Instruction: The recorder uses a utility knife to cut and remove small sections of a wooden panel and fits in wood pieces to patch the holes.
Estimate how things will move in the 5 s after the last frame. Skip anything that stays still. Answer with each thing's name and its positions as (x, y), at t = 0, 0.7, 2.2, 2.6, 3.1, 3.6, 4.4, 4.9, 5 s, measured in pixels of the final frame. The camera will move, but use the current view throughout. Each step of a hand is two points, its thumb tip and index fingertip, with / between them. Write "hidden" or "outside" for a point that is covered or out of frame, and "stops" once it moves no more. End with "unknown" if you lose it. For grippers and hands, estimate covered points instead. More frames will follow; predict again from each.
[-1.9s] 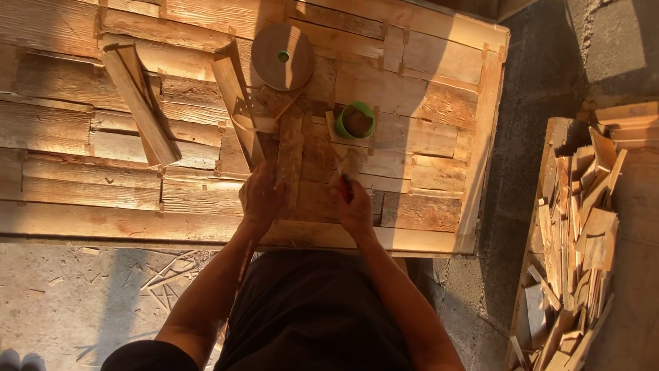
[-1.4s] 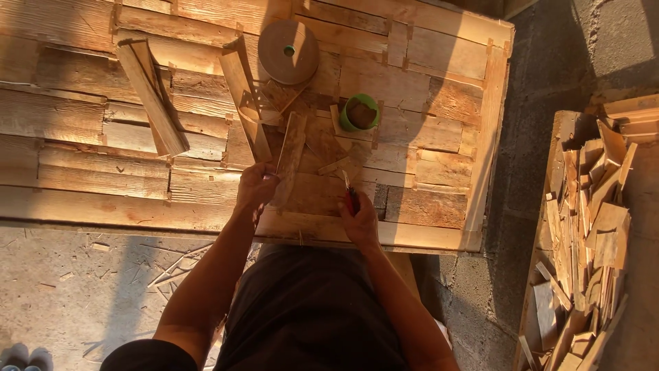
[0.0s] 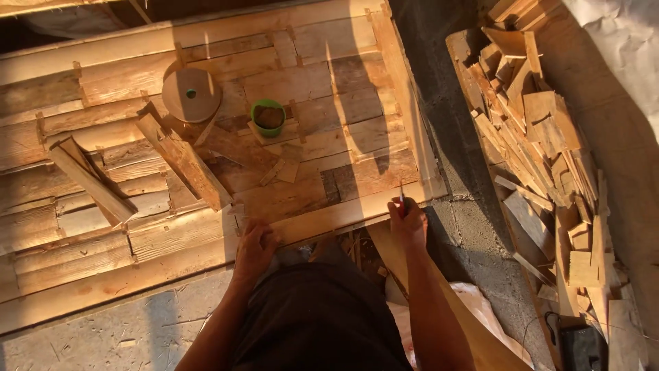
red utility knife: (403, 204) (556, 128) (441, 174) (367, 182) (364, 184) (364, 186) (376, 167) stops
pale notched wood piece: hidden (558, 101) (415, 158) (347, 175) stops
left hand: (278, 236)/(270, 230) (284, 234)/(274, 227) (312, 221)/(311, 210) (331, 224)/(331, 203) (343, 235)/(334, 205) (347, 240)/(337, 215) (344, 238)/(337, 206) (344, 238)/(338, 199) (343, 237)/(338, 199)
right hand: (390, 205)/(394, 203) (534, 139)/(563, 115) (434, 172)/(432, 152) (367, 183)/(362, 166) (365, 186)/(358, 171) (364, 190)/(359, 177) (365, 174)/(370, 174) stops

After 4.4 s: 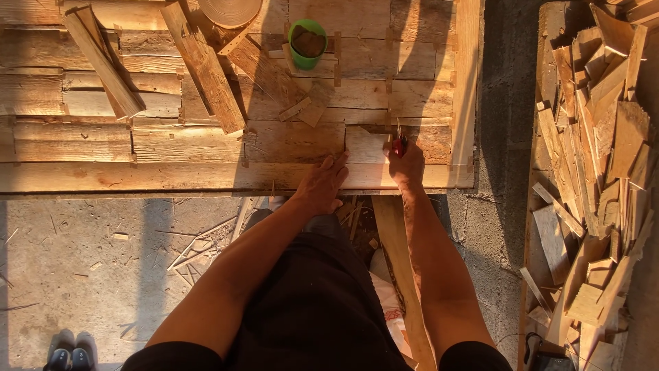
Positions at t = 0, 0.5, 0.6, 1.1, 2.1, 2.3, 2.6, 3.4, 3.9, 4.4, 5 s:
red utility knife: (399, 143) (398, 143) (396, 143) (394, 144) (390, 141) (394, 142) (390, 141) (400, 147) (366, 151) (360, 147) (359, 147)
left hand: (339, 206)/(344, 171) (339, 205)/(346, 163) (339, 204)/(346, 163) (337, 202)/(345, 162) (343, 192)/(344, 155) (343, 192)/(346, 155) (340, 185)/(346, 153) (345, 163)/(351, 153) (352, 161)/(351, 153) (351, 162)/(352, 151) (347, 166)/(353, 153)
right hand: (384, 147)/(390, 149) (385, 145)/(390, 151) (384, 146)/(394, 153) (383, 145)/(394, 143) (383, 147)/(394, 142) (385, 149)/(394, 141) (384, 151)/(391, 146) (386, 149)/(397, 150) (364, 163)/(373, 143) stops

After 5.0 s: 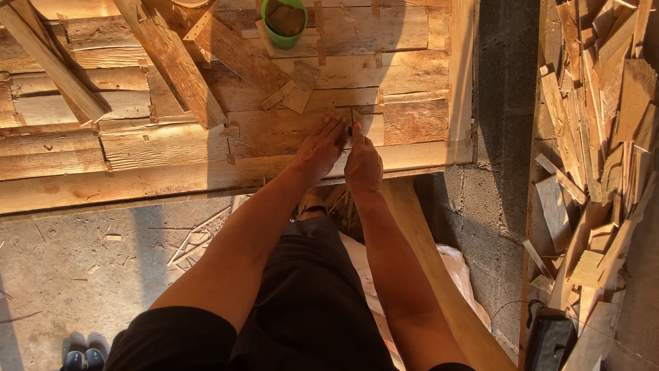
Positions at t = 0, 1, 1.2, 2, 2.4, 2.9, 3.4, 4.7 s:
red utility knife: (351, 128) (349, 148) (351, 154) (352, 172) (348, 130) (346, 129) (344, 126) (347, 150)
right hand: (357, 147)/(360, 122) (355, 171)/(358, 141) (354, 175)/(357, 148) (355, 187)/(359, 163) (353, 147)/(356, 122) (352, 147)/(355, 122) (353, 146)/(352, 119) (352, 162)/(352, 144)

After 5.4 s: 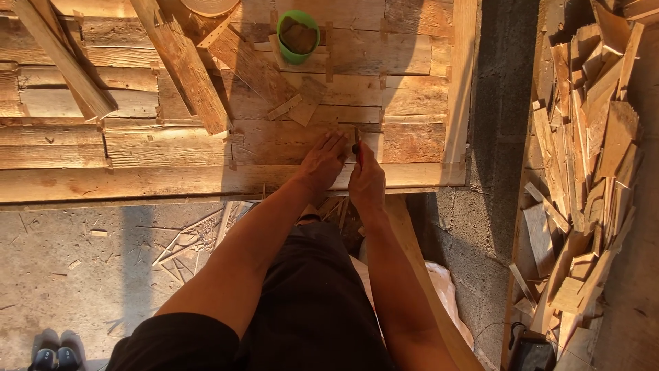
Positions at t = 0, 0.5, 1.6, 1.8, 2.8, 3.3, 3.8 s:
red utility knife: (357, 146) (384, 138) (394, 143) (398, 142) (411, 139) (400, 134) (397, 131)
small square wood piece: (303, 111) (303, 111) (301, 91) (309, 90) (286, 112) stops
left hand: (346, 158)/(345, 148) (343, 157)/(344, 149) (299, 107)/(296, 108) (293, 102)/(292, 103) (339, 175)/(342, 164) (340, 165)/(349, 146) (343, 159)/(349, 145)
right hand: (358, 163)/(363, 141) (370, 150)/(385, 139) (370, 154)/(391, 148) (382, 151)/(390, 150) (396, 147)/(403, 147) (386, 144)/(394, 145) (385, 140)/(394, 144)

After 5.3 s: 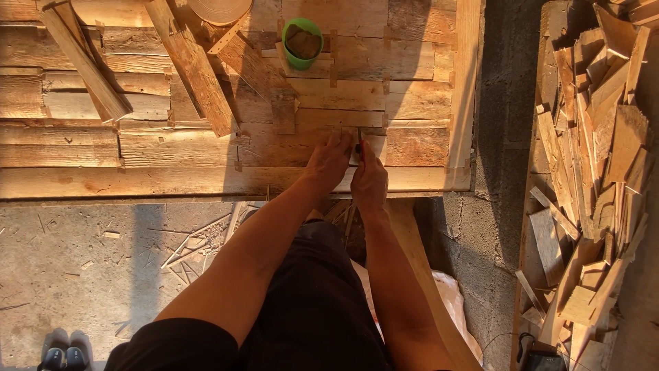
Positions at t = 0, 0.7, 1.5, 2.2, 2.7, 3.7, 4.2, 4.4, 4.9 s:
red utility knife: (359, 146) (357, 143) (357, 150) (359, 171) (373, 170) (401, 164) (358, 141) (353, 140) (315, 139)
pale notched wood piece: (368, 142) (367, 144) (364, 142) (367, 152) (359, 153) (362, 154) (327, 143) stops
left hand: (341, 163)/(348, 141) (340, 164)/(346, 142) (343, 165)/(349, 138) (341, 171)/(350, 145) (332, 159)/(328, 151) (340, 169)/(336, 166) (299, 153)/(304, 144) (302, 151)/(308, 140) (303, 150)/(308, 133)
right hand: (363, 160)/(367, 138) (363, 159)/(364, 137) (361, 165)/(362, 144) (362, 187)/(365, 165) (367, 184)/(379, 163) (382, 167)/(397, 163) (347, 150)/(361, 142) (345, 148)/(359, 130) (319, 153)/(322, 130)

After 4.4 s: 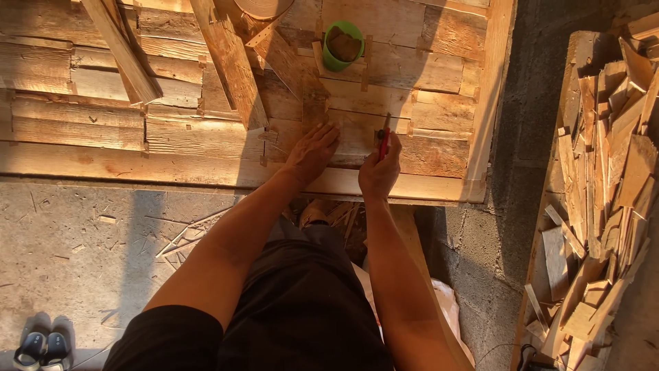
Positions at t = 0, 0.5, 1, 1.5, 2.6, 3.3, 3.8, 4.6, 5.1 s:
red utility knife: (384, 139) (346, 134) (344, 135) (344, 140) (346, 152) (342, 165) (347, 133) (341, 124) (339, 132)
left hand: (331, 146)/(337, 135) (331, 144)/(338, 128) (331, 143)/(337, 128) (328, 144)/(339, 127) (331, 144)/(338, 129) (337, 132)/(336, 129) (334, 134)/(336, 124) (327, 140)/(332, 125) (329, 137)/(334, 125)
right hand: (374, 147)/(391, 130) (349, 149)/(354, 127) (346, 150)/(352, 128) (345, 154)/(351, 133) (349, 168)/(351, 148) (345, 179)/(348, 156) (347, 147)/(352, 125) (344, 141)/(349, 118) (342, 148)/(346, 126)

